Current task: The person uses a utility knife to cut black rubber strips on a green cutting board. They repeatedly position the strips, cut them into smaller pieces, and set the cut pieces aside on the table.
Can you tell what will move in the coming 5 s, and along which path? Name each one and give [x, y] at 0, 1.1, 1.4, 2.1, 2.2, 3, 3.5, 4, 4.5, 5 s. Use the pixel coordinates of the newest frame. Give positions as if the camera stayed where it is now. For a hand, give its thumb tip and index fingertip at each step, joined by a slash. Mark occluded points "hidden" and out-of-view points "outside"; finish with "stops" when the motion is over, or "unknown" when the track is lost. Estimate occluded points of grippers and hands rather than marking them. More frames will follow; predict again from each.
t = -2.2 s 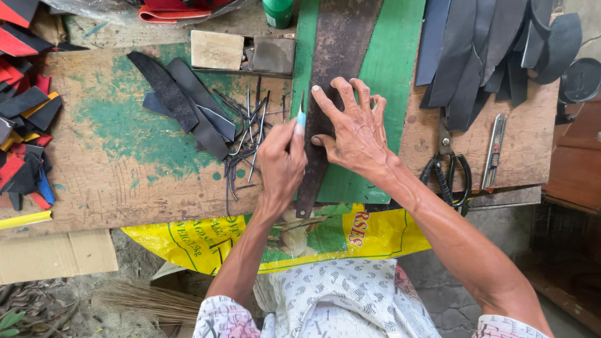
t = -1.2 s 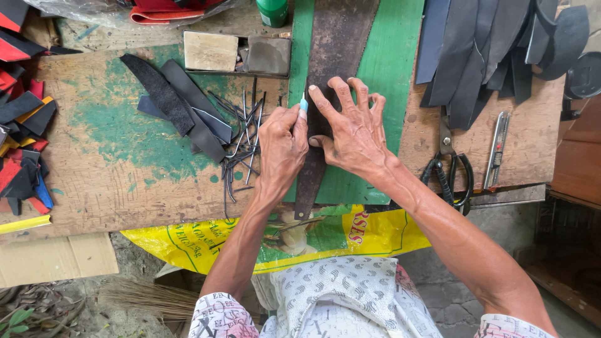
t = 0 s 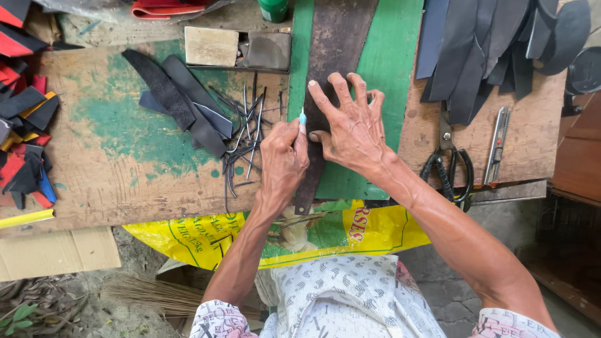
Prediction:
small knife with light blue handle: [302, 120] [299, 155] [289, 161] [302, 106] [303, 105] [304, 111] [275, 109] [299, 140] [299, 139] [299, 154]
left hand: [301, 130]/[303, 123] [298, 164]/[300, 153] [288, 172]/[289, 157] [302, 113]/[302, 105] [302, 112]/[303, 104] [303, 117]/[306, 118] [282, 122]/[282, 118] [298, 148]/[298, 138] [298, 146]/[298, 137] [297, 162]/[299, 154]

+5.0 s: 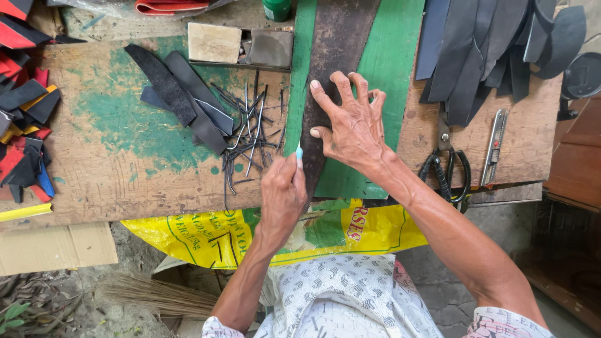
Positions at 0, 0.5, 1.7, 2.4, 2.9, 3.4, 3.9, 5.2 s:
small knife with light blue handle: [300, 153] [282, 111] [282, 119] [260, 94] [283, 173] [294, 179] stops
left hand: [297, 160]/[300, 153] [301, 119]/[281, 112] [296, 129]/[286, 118] [271, 104]/[257, 88] [283, 184]/[284, 174] [293, 190]/[294, 180] stops
right hand: [318, 136]/[314, 87] [319, 136]/[315, 87] [318, 136]/[314, 86] [316, 136]/[313, 87] [309, 155]/[313, 92] [308, 161]/[315, 92] stops

